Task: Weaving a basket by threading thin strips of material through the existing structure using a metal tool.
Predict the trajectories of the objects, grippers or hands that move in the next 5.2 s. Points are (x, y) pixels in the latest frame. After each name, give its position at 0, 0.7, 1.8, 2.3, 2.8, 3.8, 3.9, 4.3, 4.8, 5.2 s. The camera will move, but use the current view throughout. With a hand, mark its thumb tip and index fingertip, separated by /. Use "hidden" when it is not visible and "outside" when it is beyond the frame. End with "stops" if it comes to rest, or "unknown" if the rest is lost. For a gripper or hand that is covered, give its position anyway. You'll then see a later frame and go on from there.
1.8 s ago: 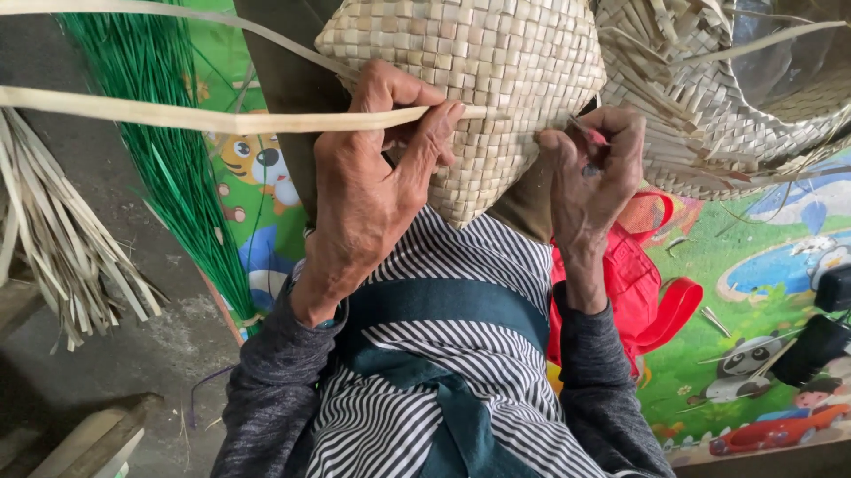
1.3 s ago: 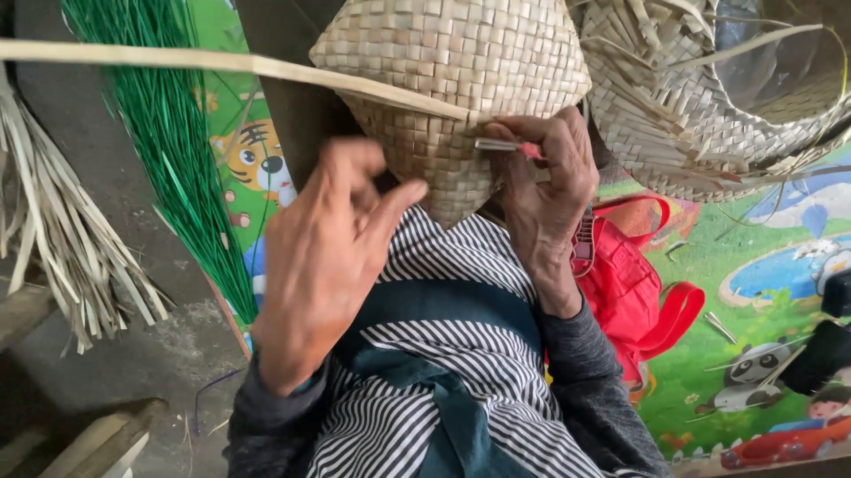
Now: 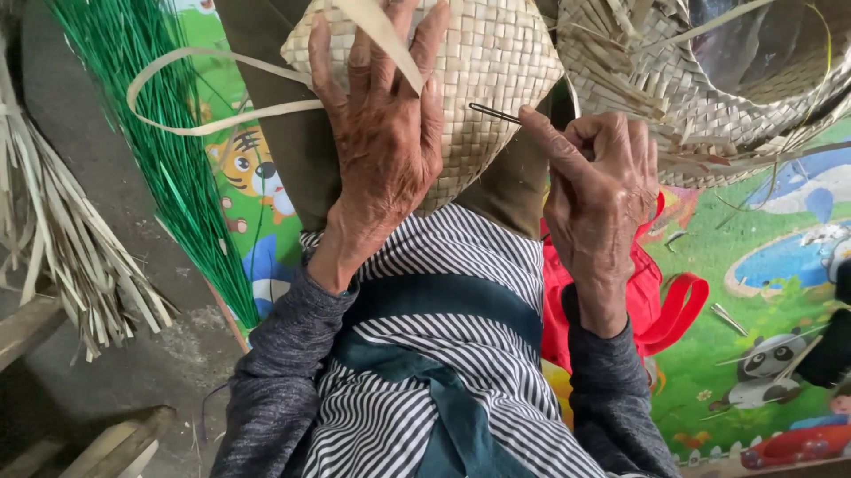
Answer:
small woven straw basket: (432, 77) (426, 78) (417, 66) (412, 68) (426, 69) (430, 67) (425, 63) (434, 64) (427, 66) (424, 69)
metal weaving tool with red handle: (512, 119) (502, 114) (514, 111) (495, 111) (501, 112) (513, 119) (521, 118) (542, 121) (520, 91) (701, 93)
long pale straw strip: (136, 113) (128, 110) (139, 110) (57, 103) (81, 105) (93, 107) (90, 108) (105, 99) (90, 114) (159, 139)
left hand: (441, 82)/(441, 7) (441, 83)/(438, 12) (428, 83)/(430, 7) (436, 80)/(420, 91) (448, 98)/(422, 113) (461, 88)/(435, 108) (472, 89)/(446, 103) (454, 88)/(434, 97) (489, 121)/(445, 92) (469, 122)/(454, 71)
right hand: (549, 146)/(521, 114) (544, 136)/(510, 107) (505, 131)/(492, 112) (495, 124)/(508, 110) (494, 123)/(519, 122) (489, 126)/(540, 130) (491, 124)/(549, 132) (517, 128)/(536, 94) (502, 106)/(506, 115) (667, 111)/(663, 131)

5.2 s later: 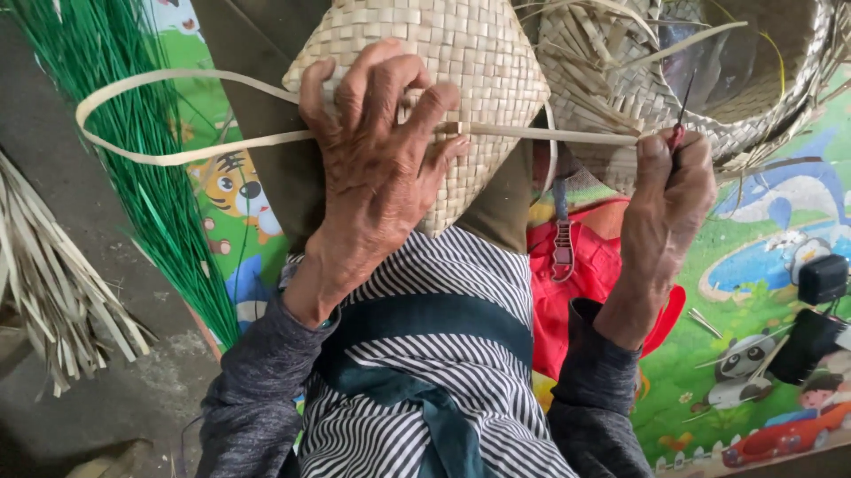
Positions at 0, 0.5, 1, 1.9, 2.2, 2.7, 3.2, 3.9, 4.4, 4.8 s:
metal weaving tool with red handle: (681, 117) (719, 109) (743, 115) (518, 149) (516, 141) (509, 139) (506, 137) (499, 139) (500, 141) (499, 131)
long pale straw strip: (160, 161) (178, 147) (197, 135) (198, 131) (196, 128) (194, 132) (190, 133) (200, 131) stops
left hand: (464, 143)/(450, 96) (458, 128)/(459, 110) (457, 131)/(450, 120) (469, 120)/(458, 82) (465, 116)/(457, 92) (462, 115)/(455, 100) (464, 117)/(456, 93) (461, 117)/(456, 107) (461, 118)/(456, 119) (471, 121)/(463, 114)
right hand: (650, 133)/(647, 152) (682, 124)/(681, 133) (714, 123)/(705, 132) (541, 177)/(527, 152) (543, 169)/(521, 143) (540, 167)/(515, 143) (539, 159)/(516, 136) (539, 156)/(506, 142) (536, 172)/(508, 135) (541, 136)/(511, 125)

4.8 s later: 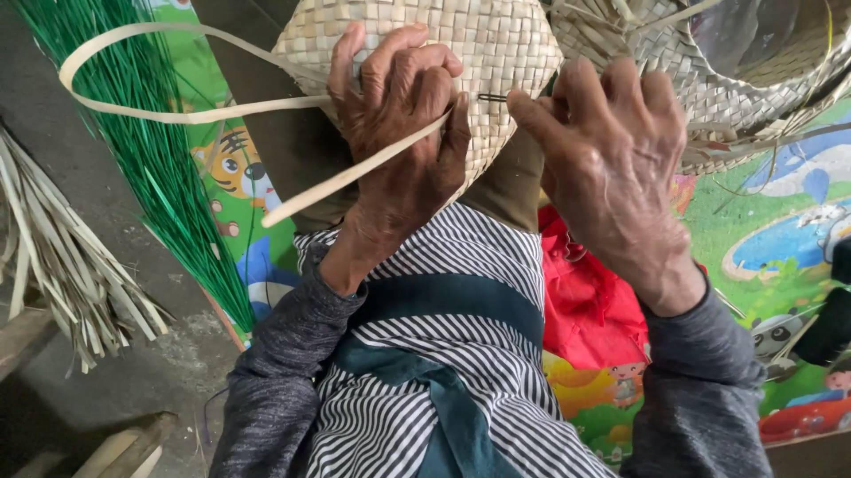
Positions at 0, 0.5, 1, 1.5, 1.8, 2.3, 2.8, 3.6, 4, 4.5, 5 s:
small woven straw basket: (420, 69) (416, 65) (430, 62) (423, 64) (432, 60) (435, 64) (438, 65) (437, 65) (436, 69) (438, 73) (429, 68)
metal weaving tool with red handle: (504, 98) (509, 100) (488, 103) (491, 105) (496, 107) (507, 109) (519, 110) (517, 125) (525, 98) (558, 87) (584, 122)
long pale straw strip: (183, 118) (183, 118) (144, 122) (184, 108) (149, 118) (154, 117) (165, 111) (148, 128) (151, 122) (163, 124) (171, 112)
left hand: (471, 87)/(462, 80) (453, 87)/(447, 91) (441, 103)/(443, 97) (461, 157)/(454, 125) (453, 105)/(424, 130) (460, 103)/(439, 132) (459, 99)/(442, 131) (498, 87)/(483, 101) (473, 119)/(472, 95) (475, 125)/(467, 91) (474, 111)/(470, 90)
right hand: (550, 101)/(517, 91) (513, 108)/(519, 99) (510, 112)/(513, 95) (516, 126)/(518, 101) (514, 121)/(523, 104) (512, 115)/(539, 112) (509, 115)/(547, 117) (487, 133)/(530, 81) (494, 115)/(515, 98) (543, 107)/(543, 114) (551, 142)/(549, 100)

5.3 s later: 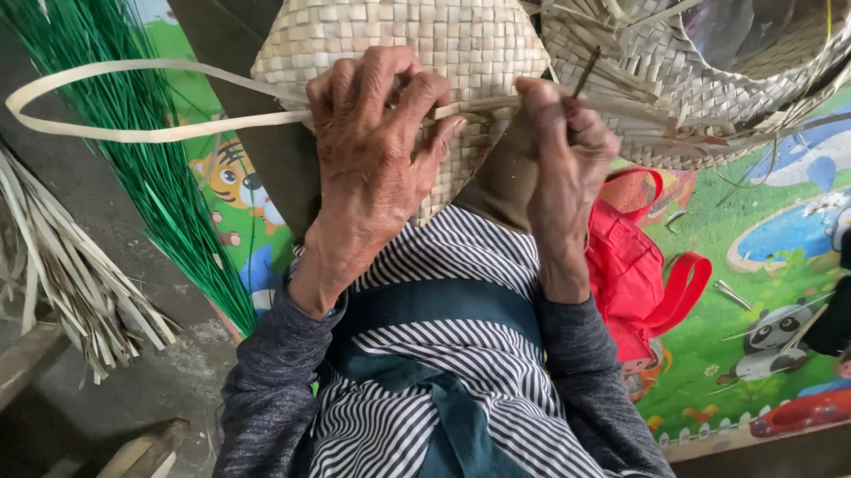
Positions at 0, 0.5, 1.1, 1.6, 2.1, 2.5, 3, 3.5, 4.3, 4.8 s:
small woven straw basket: (404, 77) (404, 77) (401, 72) (400, 74) (397, 71) (402, 73) (434, 62) (427, 68) stops
metal weaving tool with red handle: (578, 89) (649, 92) (525, 118) (514, 113) (500, 99) (499, 105) (493, 107) (495, 113) (506, 116) (509, 112)
long pale straw strip: (160, 135) (166, 141) (161, 137) (168, 135) (162, 137) (161, 145) (177, 128) (161, 155) (157, 156) (154, 151)
left hand: (457, 122)/(444, 98) (467, 120)/(471, 71) (456, 99)/(463, 91) (461, 97)/(478, 77) (457, 96)/(471, 80) (443, 113)/(461, 81) (461, 115)/(480, 92) (465, 140)/(474, 127) (453, 139)/(436, 148) (458, 125)/(442, 143)
right hand: (546, 99)/(525, 93) (601, 100)/(566, 96) (553, 144)/(531, 121) (553, 136)/(522, 115) (531, 114)/(511, 101) (520, 117)/(512, 114) (512, 129)/(515, 112) (503, 127)/(514, 108) (497, 128)/(532, 121) (497, 123)/(537, 119)

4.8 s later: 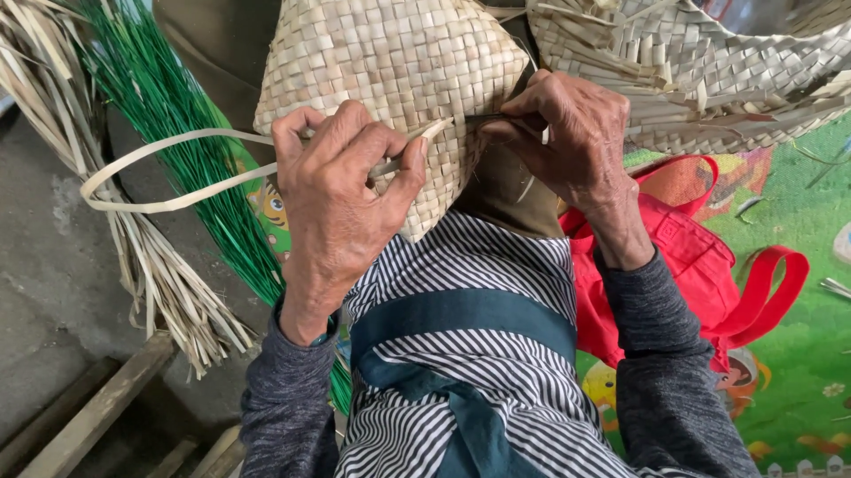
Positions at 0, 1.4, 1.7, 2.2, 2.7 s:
metal weaving tool with red handle: (487, 117) (505, 120) (510, 97) (753, 61) (564, 112)
long pale straw strip: (149, 207) (151, 203) (178, 180) (201, 184) (189, 201)
left hand: (420, 142)/(403, 162) (454, 115)/(431, 117) (437, 136)/(432, 116) (439, 126)/(433, 108) (454, 119)/(439, 102)
right hand: (477, 130)/(515, 120) (479, 132)/(493, 91) (471, 113)/(482, 108) (699, 72)/(690, 88) (525, 116)/(521, 91)

